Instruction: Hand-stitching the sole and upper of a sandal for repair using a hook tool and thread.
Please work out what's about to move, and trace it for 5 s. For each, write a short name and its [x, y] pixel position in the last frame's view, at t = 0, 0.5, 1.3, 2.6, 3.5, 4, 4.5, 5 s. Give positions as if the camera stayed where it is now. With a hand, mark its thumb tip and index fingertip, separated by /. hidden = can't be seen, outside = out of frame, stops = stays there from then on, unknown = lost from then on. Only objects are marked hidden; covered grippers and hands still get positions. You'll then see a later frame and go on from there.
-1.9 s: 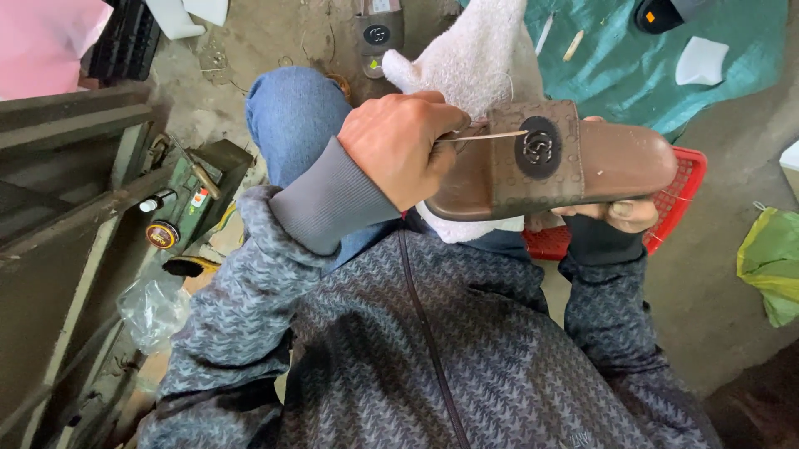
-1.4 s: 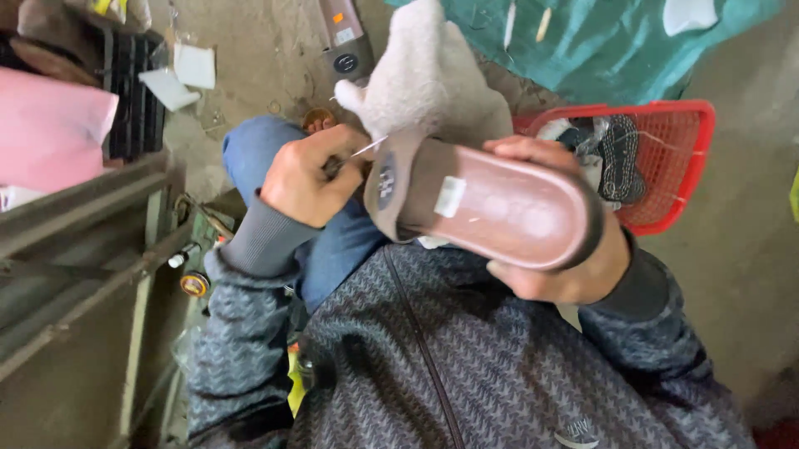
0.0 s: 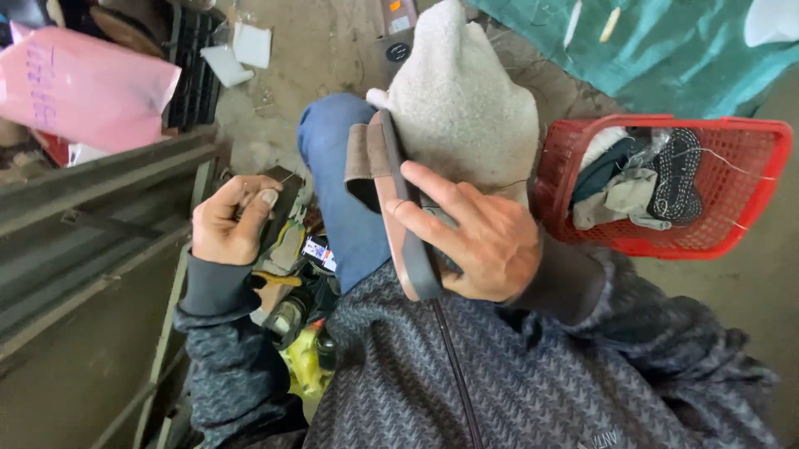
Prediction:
brown slide sandal: [399, 206] [434, 202] [467, 190] [492, 182] [488, 187] [498, 188] [477, 221] [469, 215]
stitching hook tool: [258, 200] [297, 200] [315, 191] [369, 135] [365, 136] [370, 144] [363, 168] [369, 153]
black stitching thread: [285, 182] [505, 106] [359, 136] [499, 130] stops
left hand: [269, 195]/[277, 194] [286, 193]/[303, 182] [304, 215]/[312, 185] [367, 144]/[378, 129] [362, 145]/[376, 127] [369, 158]/[380, 137] [364, 179]/[374, 158] [364, 164]/[377, 152]
right hand: [412, 246]/[400, 199] outside/[726, 63] [432, 238]/[487, 138] [442, 237]/[510, 122] [440, 241]/[512, 122] [474, 217]/[520, 128] [454, 245]/[484, 177] [442, 223]/[446, 202]

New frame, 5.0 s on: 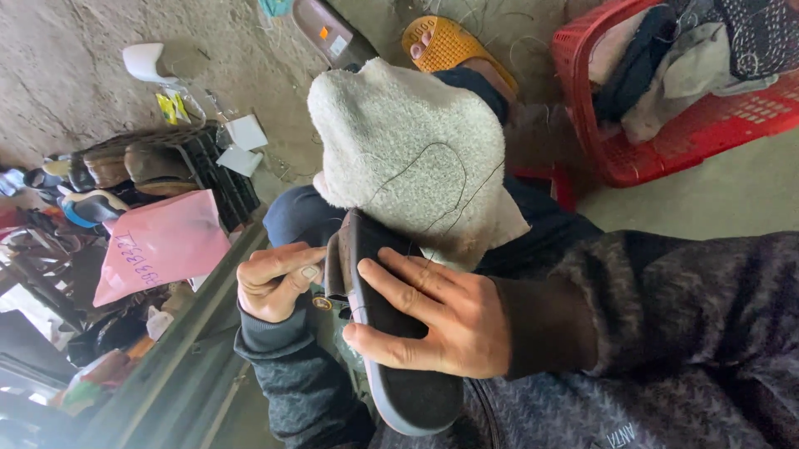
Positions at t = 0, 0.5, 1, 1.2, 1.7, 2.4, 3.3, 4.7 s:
brown slide sandal: [390, 318] [386, 312] [369, 328] [367, 334] [379, 315] [367, 332] [375, 327] [383, 325]
stitching hook tool: [315, 257] [317, 254] [316, 284] [319, 292] [320, 268] [333, 297] [342, 296] [332, 282]
left hand: [313, 271]/[323, 250] [318, 259]/[327, 238] [313, 293]/[323, 272] [316, 298]/[326, 278] [317, 276]/[327, 257] [337, 297]/[342, 285] [347, 309]/[356, 296] [337, 289]/[340, 268]
right hand: [370, 333]/[348, 334] [366, 333]/[349, 328] [368, 350]/[340, 354] [363, 357]/[338, 365] [372, 336]/[343, 347] [350, 382]/[321, 386] [369, 368]/[346, 377] [369, 354]/[348, 361]

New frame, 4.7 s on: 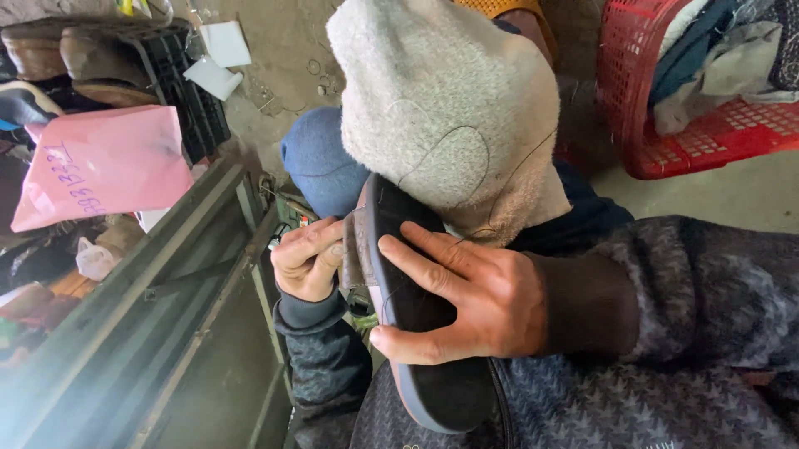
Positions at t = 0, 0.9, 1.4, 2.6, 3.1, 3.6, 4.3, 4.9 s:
brown slide sandal: [418, 299] [394, 299] [412, 284] [433, 270] [433, 264] [422, 265] [402, 293] [402, 293]
stitching hook tool: [337, 237] [336, 259] [347, 262] [369, 254] [366, 254] [327, 260] [325, 248] [333, 246]
black stitching thread: [472, 128] [472, 128] [463, 71] [508, 117] [429, 223] [429, 211] [382, 202] [344, 147]
left hand: [344, 246]/[349, 222] [340, 259]/[355, 241] [347, 269]/[358, 249] [370, 270]/[386, 247] [386, 264]/[359, 265] [344, 268]/[323, 283] [343, 256]/[323, 265] [346, 234]/[337, 214]
right hand: [396, 332]/[376, 339] [389, 344]/[356, 347] [393, 217]/[390, 205] [438, 230]/[425, 222] [418, 236]/[384, 222] [429, 230]/[411, 220] [345, 245]/[345, 216] [491, 261]/[455, 268]

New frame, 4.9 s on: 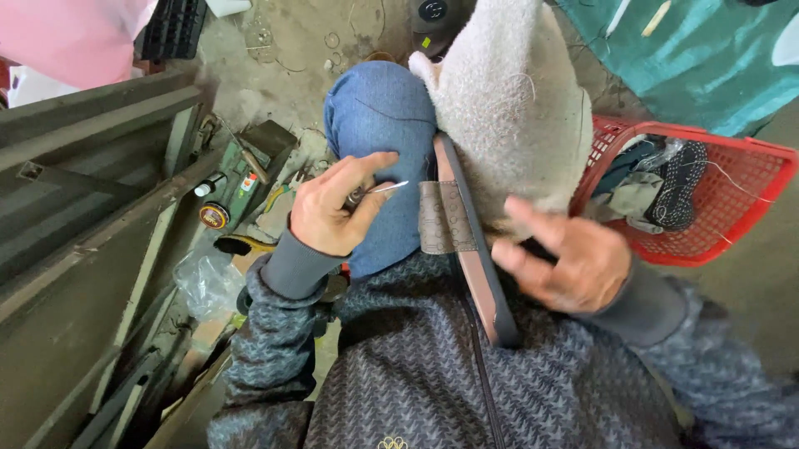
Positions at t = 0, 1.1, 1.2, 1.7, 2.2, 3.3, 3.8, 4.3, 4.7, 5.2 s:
brown slide sandal: [467, 239] [663, 255] [666, 251] [695, 235] [683, 231] [697, 268] [685, 274] [479, 230] [455, 235] [471, 197]
stitching hook tool: [367, 193] [439, 126] [440, 118] [459, 120] [450, 134] [455, 147] [441, 132] [281, 187] [296, 184] [313, 194]
black stitching thread: [381, 115] [453, 63] [456, 52] [471, 56] hidden [474, 99] [382, 137] [309, 167] [503, 147] [554, 111]
left hand: [384, 186]/[390, 162] [481, 136]/[488, 108] [481, 132]/[488, 113] [492, 137]/[504, 92] [479, 121]/[483, 118] [490, 139]/[513, 115] [472, 134]/[470, 142] [300, 183]/[306, 181] [303, 177]/[321, 166] [316, 184]/[345, 170]
right hand: [521, 250]/[495, 245] [609, 324]/[710, 206] [609, 320]/[717, 204] [629, 298]/[749, 164] [618, 287]/[733, 165] [628, 349]/[715, 195] [607, 339]/[707, 210] [478, 251]/[509, 183] [600, 198]/[556, 208] outside

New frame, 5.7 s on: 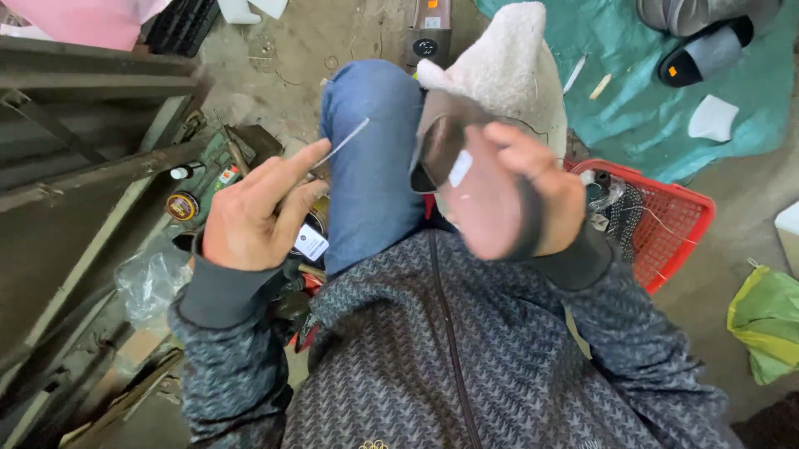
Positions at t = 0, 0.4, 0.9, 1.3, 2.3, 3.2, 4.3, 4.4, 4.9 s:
brown slide sandal: [474, 175] [531, 192] [575, 178] [567, 189] [581, 173] [586, 171] [490, 215] [484, 214] [482, 216]
stitching hook tool: [320, 162] [431, 183] [498, 146] [491, 128] [461, 109] [464, 112] [439, 127] [441, 124] [453, 119]
black stitching thread: [524, 125] [531, 126] hidden hidden [595, 144] [596, 141] [555, 151] stops
left hand: [314, 186]/[321, 151] [423, 200]/[430, 175] [465, 171]/[479, 141] [475, 153]/[483, 128] [462, 113]/[469, 102] [463, 123]/[473, 107] [443, 136]/[443, 131] [444, 134]/[445, 129] [457, 126]/[455, 121]
right hand: [469, 213]/[497, 157] [496, 236]/[598, 175] [536, 226]/[623, 171] [522, 226]/[632, 158] [568, 225]/[659, 120] [584, 223]/[661, 113] [536, 208]/[571, 184] [525, 209]/[566, 186] [525, 196]/[565, 174]

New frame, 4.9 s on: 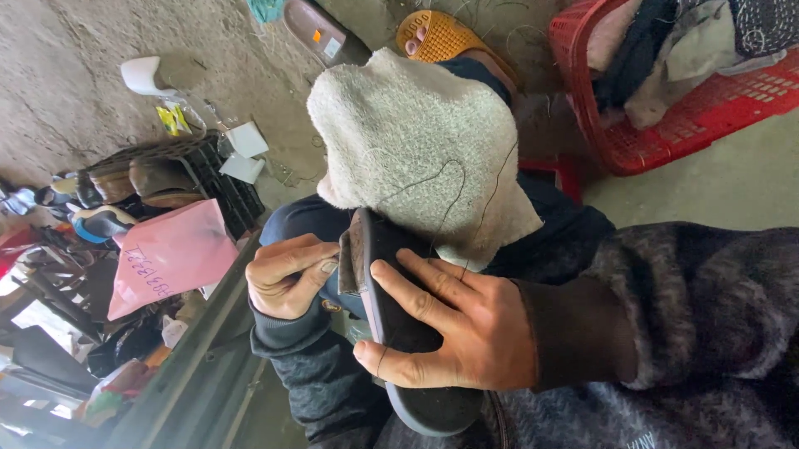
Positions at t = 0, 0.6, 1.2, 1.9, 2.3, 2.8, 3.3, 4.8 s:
brown slide sandal: [402, 322] [387, 316] [392, 299] [401, 295] [403, 288] [403, 286] [408, 289] [412, 293]
stitching hook tool: [330, 254] [335, 275] [347, 297] [359, 297] [358, 297] [359, 290] [337, 296] [312, 293]
black stitching thread: [454, 163] [454, 163] [454, 163] [449, 248] [460, 208] [406, 257] [376, 275] [345, 260]
left hand: [334, 262]/[339, 245] [337, 284]/[345, 272] [341, 308]/[350, 297] [354, 302]/[359, 301] [362, 310]/[367, 290] [383, 293]/[356, 292] [380, 295]/[333, 300] [335, 301]/[315, 303]
right hand: [373, 348]/[358, 350] [397, 351]/[365, 351] [393, 271]/[407, 271] [437, 315]/[426, 321] [424, 271]/[399, 262] [430, 274]/[366, 265] [437, 308]/[340, 268] [335, 264]/[338, 260]

